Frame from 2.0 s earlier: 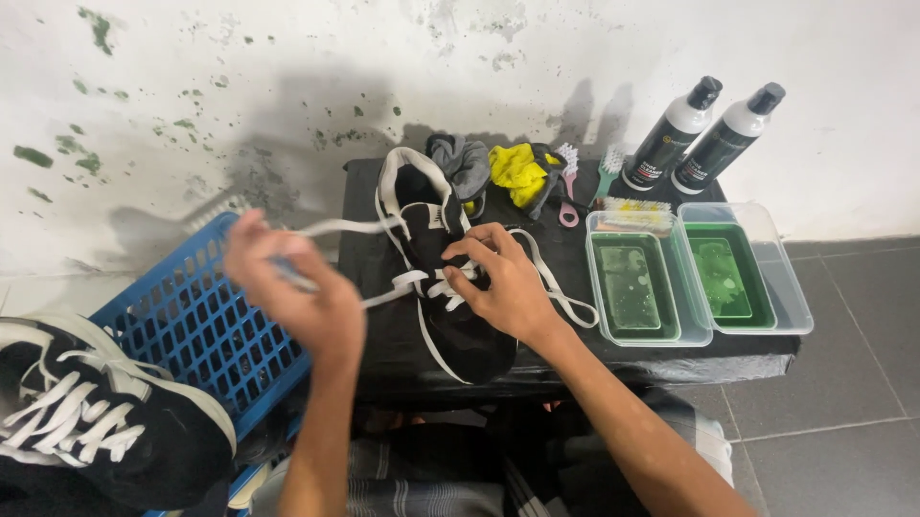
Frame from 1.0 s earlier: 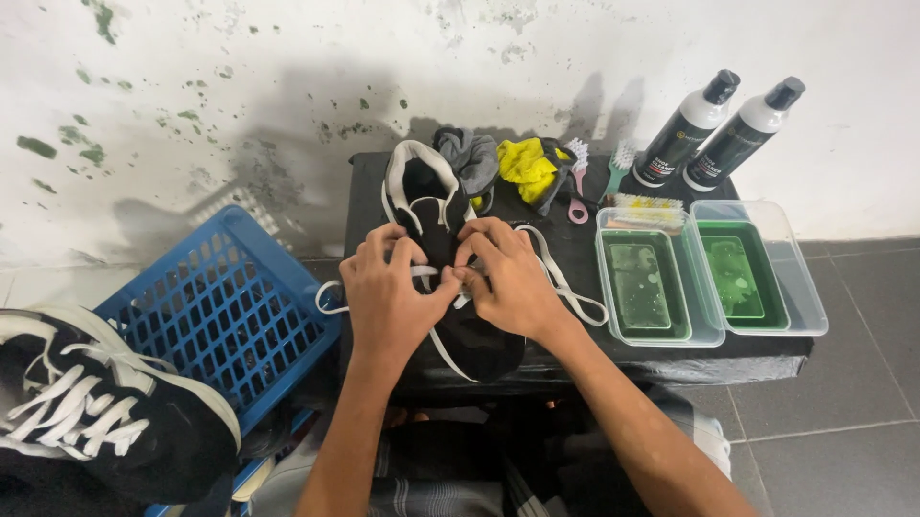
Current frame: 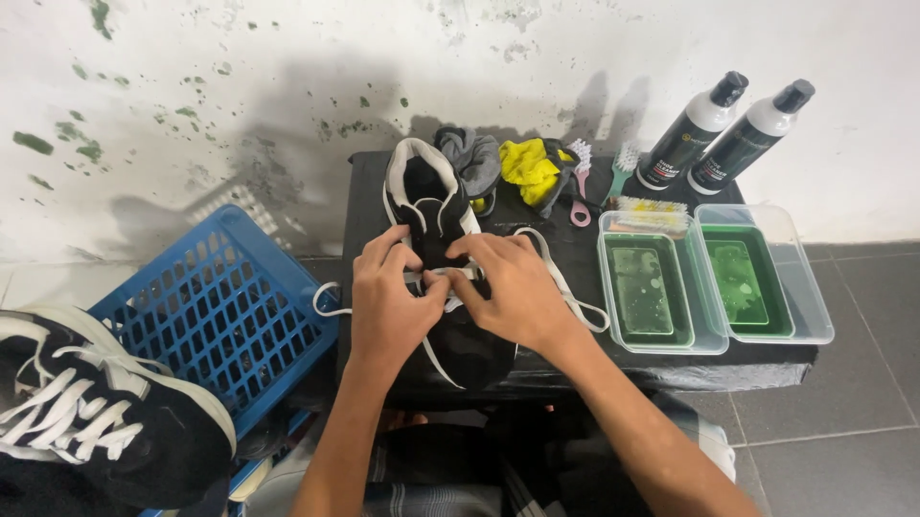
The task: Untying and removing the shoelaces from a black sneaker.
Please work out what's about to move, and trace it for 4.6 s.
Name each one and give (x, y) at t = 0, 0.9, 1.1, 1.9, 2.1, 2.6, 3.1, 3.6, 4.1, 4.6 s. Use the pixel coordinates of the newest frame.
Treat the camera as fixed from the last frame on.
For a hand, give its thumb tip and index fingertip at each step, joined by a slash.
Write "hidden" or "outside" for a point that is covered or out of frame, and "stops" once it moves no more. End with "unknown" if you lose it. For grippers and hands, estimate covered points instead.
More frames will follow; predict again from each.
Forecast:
white shoelace: (448, 280) (460, 275) (447, 281) (508, 249) (443, 299) (451, 286) (449, 288) (460, 274) (458, 272) (455, 284)
left hand: (425, 280)/(422, 281) (425, 277)/(420, 277) (425, 275)/(410, 277) (393, 286)/(371, 259) (417, 265)/(406, 274) (436, 276)/(427, 280) stops
right hand: (455, 278)/(452, 261) (404, 207)/(433, 206) (295, 75)/(310, 56) (280, 116)/(283, 115) (390, 235)/(403, 223) (460, 266)/(453, 261) (448, 278)/(459, 275) (473, 253)/(473, 255) (458, 266)/(460, 226) (454, 266)/(461, 275)

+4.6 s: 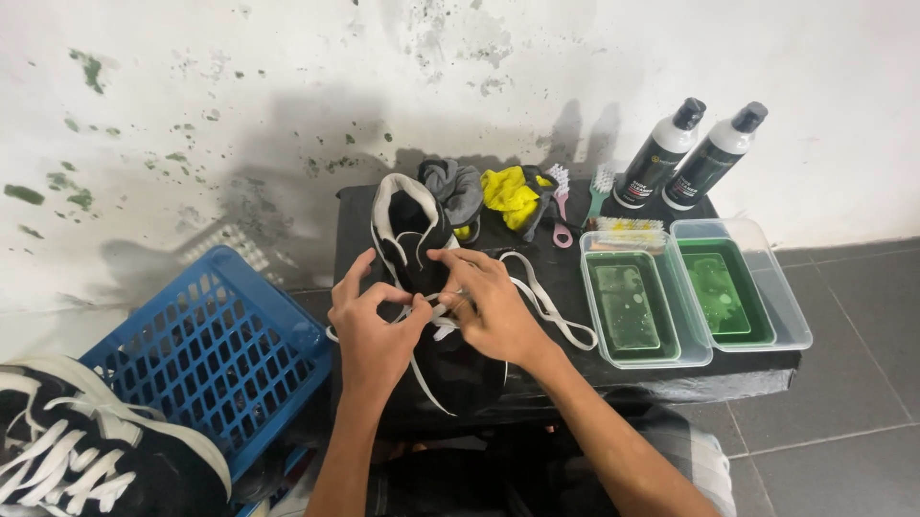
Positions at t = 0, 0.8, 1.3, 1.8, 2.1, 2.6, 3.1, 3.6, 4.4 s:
white shoelace: (440, 310) (438, 304) (442, 309) (450, 290) (448, 301) (437, 307) (447, 300) (453, 293) (448, 306)
right hand: (437, 293)/(444, 301) (433, 300)/(428, 279) (441, 289)/(449, 291) (489, 247)/(479, 253) (452, 286)/(449, 263) (439, 302)/(434, 298) (464, 275)/(467, 275) (481, 263)/(499, 232) (458, 278)/(461, 290)

